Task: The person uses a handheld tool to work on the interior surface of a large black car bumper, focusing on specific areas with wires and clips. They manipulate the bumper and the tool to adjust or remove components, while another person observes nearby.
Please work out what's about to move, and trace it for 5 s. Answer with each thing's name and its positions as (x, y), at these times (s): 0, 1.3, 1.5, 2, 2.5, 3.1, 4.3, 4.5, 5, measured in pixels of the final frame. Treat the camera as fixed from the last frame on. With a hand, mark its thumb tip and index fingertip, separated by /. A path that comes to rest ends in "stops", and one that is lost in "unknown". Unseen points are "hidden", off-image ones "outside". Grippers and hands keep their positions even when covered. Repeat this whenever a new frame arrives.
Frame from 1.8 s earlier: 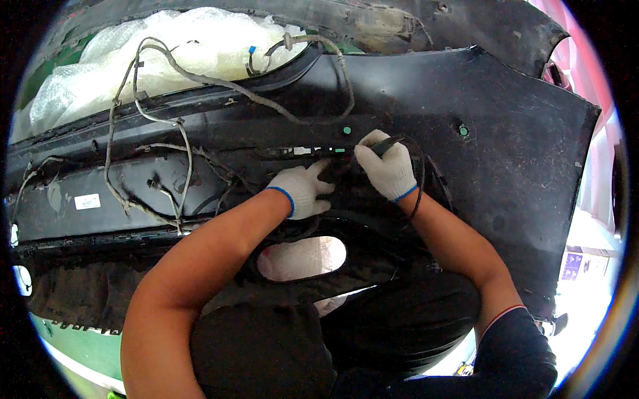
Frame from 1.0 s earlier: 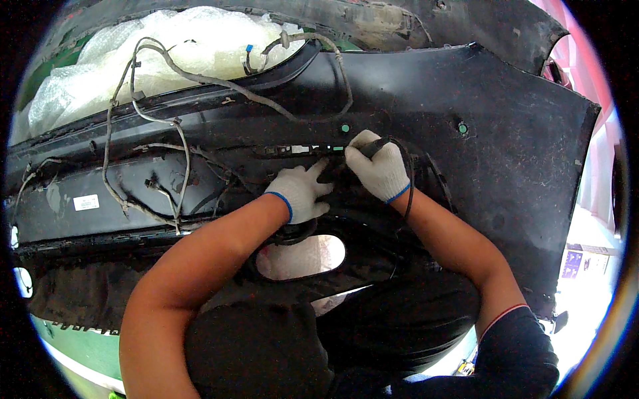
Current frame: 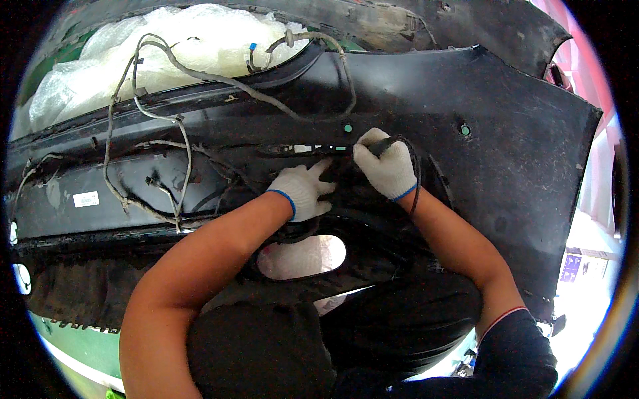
corded soldering iron with dark green handle: (378, 147) (380, 150) (380, 150) (377, 152) (377, 152) (377, 154) (377, 155) (371, 159) (373, 157)
right hand: (357, 147)/(360, 148) (358, 152)/(361, 153) (358, 151)/(361, 154) (356, 153)/(359, 157) (356, 154)/(359, 156) (354, 155)/(356, 157) (355, 156)/(358, 158) (349, 160)/(353, 161) (350, 159)/(353, 159)

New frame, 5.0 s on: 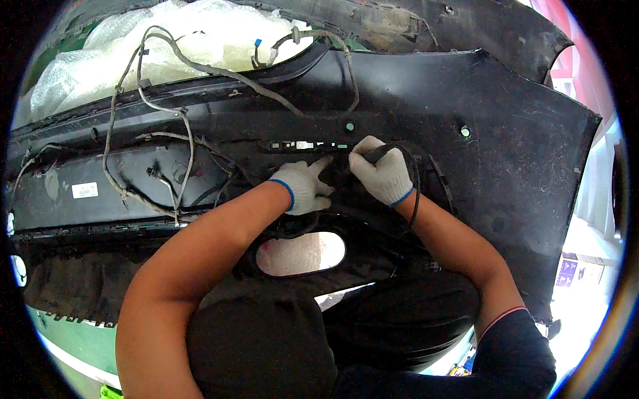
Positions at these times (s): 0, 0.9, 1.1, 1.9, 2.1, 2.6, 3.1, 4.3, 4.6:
corded soldering iron with dark green handle: (374, 156) (386, 149) (381, 153) (378, 155) (379, 151) (377, 153) stops

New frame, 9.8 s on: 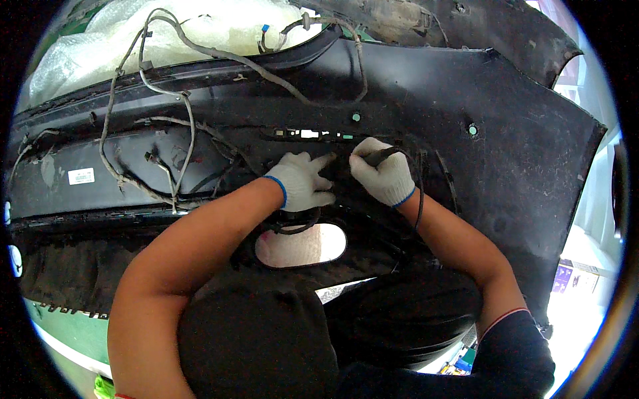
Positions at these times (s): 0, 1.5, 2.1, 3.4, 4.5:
corded soldering iron with dark green handle: (375, 158) (377, 159) (404, 139) (386, 143) (416, 112)
right hand: (353, 159)/(355, 157) (355, 161)/(357, 161) (378, 134)/(378, 135) (363, 139)/(365, 140) (391, 105)/(391, 107)

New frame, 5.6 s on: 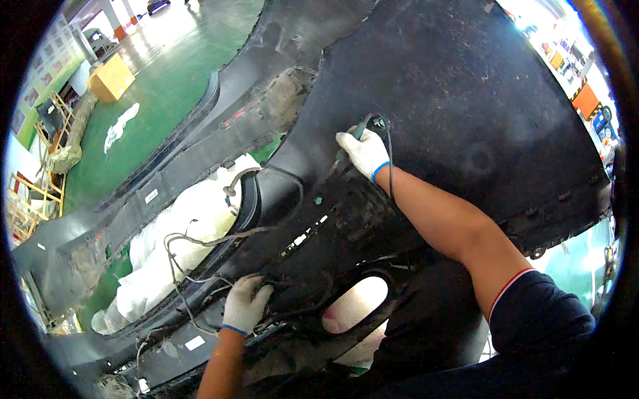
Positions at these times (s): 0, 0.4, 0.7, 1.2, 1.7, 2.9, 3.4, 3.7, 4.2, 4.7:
corded soldering iron with dark green handle: (351, 141) (357, 142) (360, 141) (360, 144) (349, 154) (339, 160) stops
left hand: (269, 289)/(261, 281) (247, 283)/(235, 277) (269, 283)/(253, 271) (365, 224)/(335, 205) (364, 224)/(335, 205) (369, 216)/(342, 197) stops
right hand: (338, 135)/(342, 144) (338, 145)/(345, 152) (343, 147)/(349, 153) (341, 151)/(347, 156) (333, 162)/(340, 165) (322, 170)/(331, 170) stops

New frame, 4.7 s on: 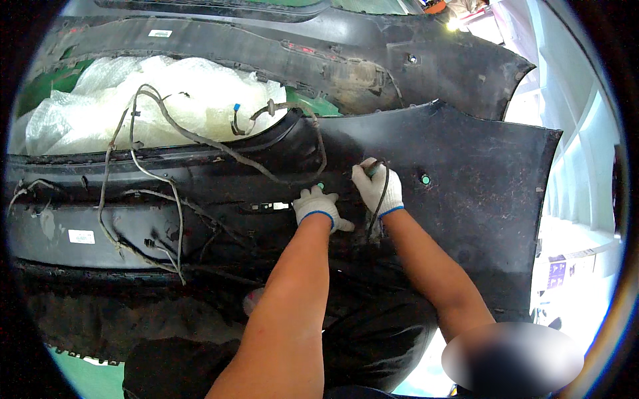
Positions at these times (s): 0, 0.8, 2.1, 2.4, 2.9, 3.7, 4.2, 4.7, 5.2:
corded soldering iron with dark green handle: (370, 170) (377, 171) (382, 177) (379, 173) (375, 174) stops

